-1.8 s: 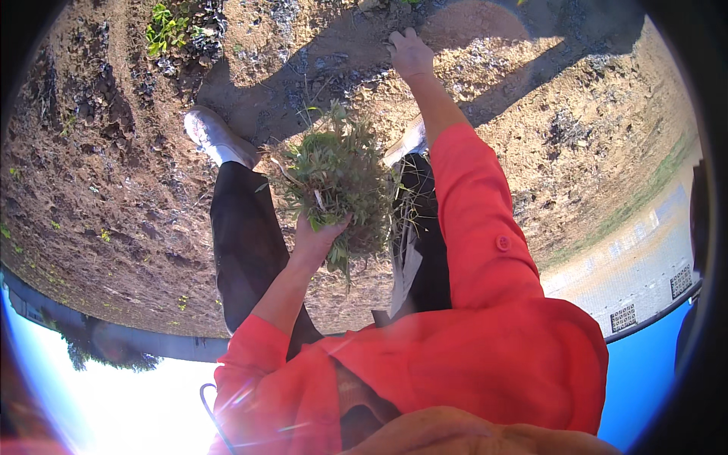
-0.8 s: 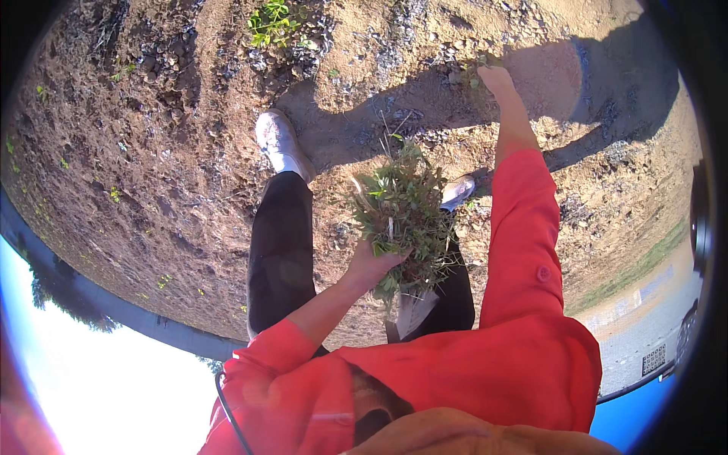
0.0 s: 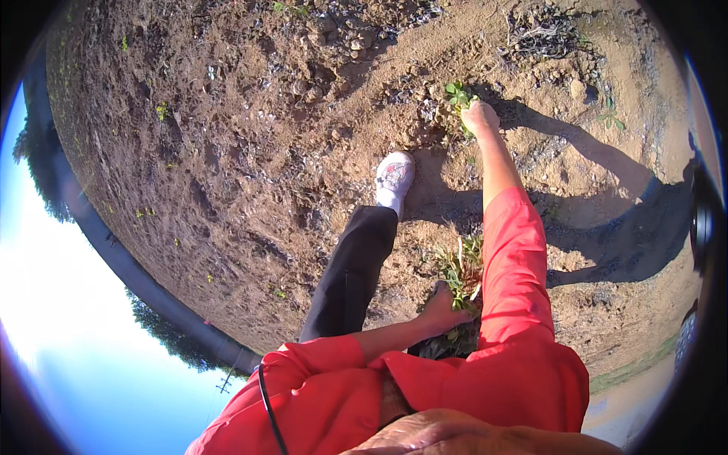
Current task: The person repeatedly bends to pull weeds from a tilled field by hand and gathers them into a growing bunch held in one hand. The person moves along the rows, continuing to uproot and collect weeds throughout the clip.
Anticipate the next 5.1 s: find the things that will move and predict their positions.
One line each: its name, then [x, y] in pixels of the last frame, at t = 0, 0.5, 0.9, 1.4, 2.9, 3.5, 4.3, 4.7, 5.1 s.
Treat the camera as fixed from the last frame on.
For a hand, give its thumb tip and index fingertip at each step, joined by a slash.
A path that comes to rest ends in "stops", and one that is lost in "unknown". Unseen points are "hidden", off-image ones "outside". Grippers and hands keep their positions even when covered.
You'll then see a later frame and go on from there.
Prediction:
large bunch of weeds: [460, 279] [476, 247] [514, 359] hidden hidden hidden hidden hidden hidden
bright green leafy weed: [460, 100] [563, 224] hidden hidden hidden hidden hidden hidden hidden
left hand: [470, 314]/[452, 289] [473, 286]/[465, 255] [494, 426]/[517, 374] unknown
right hand: [469, 108]/[472, 114] [555, 221]/[563, 201] [516, 384]/[547, 371] unknown

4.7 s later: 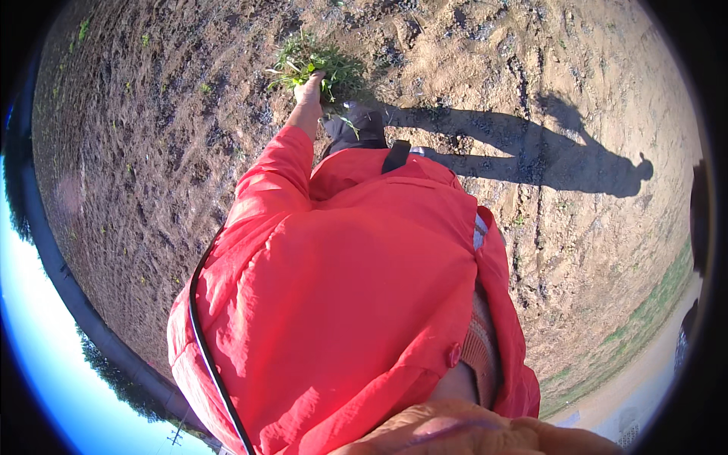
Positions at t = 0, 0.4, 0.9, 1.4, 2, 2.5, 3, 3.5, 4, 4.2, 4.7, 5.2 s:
large bunch of weeds: [317, 71] [318, 63] outside outside [601, 41] [640, 72] [659, 121] [664, 128] [678, 203] [677, 201] [677, 192] [679, 234]
left hand: [322, 71]/[316, 73] [319, 57]/[312, 67] outside outside/[512, 1] unknown
right hand: [490, 227]/[488, 223] [473, 228]/[471, 225] [531, 160]/[527, 158] [533, 199]/[528, 199] [622, 169]/[618, 165] [605, 204]/[601, 204] [621, 234]/[616, 232] [645, 238]/[642, 236] [632, 250]/[629, 248] [634, 265]/[631, 264] [648, 264]/[646, 262] [646, 271]/[644, 269]

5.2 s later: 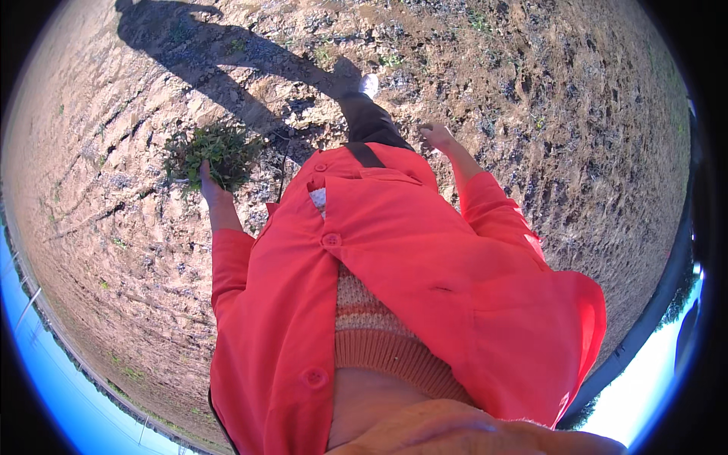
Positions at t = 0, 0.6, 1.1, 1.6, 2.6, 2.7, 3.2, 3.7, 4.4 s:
large bunch of weeds: [212, 156] [261, 43] [275, 51] [275, 72] [274, 66] [272, 64] [258, 62] [258, 43] [268, 36]
thin grass tuft: [323, 55] [323, 55] [323, 55] [326, 64] [294, 44] [279, 37] hidden hidden hidden
small leafy weed: hidden [241, 46] [241, 46] [241, 46] [241, 46] [241, 46] [245, 52] outside hidden
left hand: [206, 161]/[210, 155] [255, 42]/[253, 46] [271, 56]/[269, 58] [272, 76]/[272, 76] [271, 70]/[270, 71] [269, 67]/[269, 71] [261, 56]/[263, 64] [256, 44]/[256, 50] [267, 38]/[266, 40]
right hand: [422, 130]/[421, 131] [390, 50]/[391, 53] [345, 58]/[343, 56] [331, 76]/[333, 73] [296, 50]/[301, 52] [279, 42]/[283, 45] [248, 54]/[253, 52] outside outside

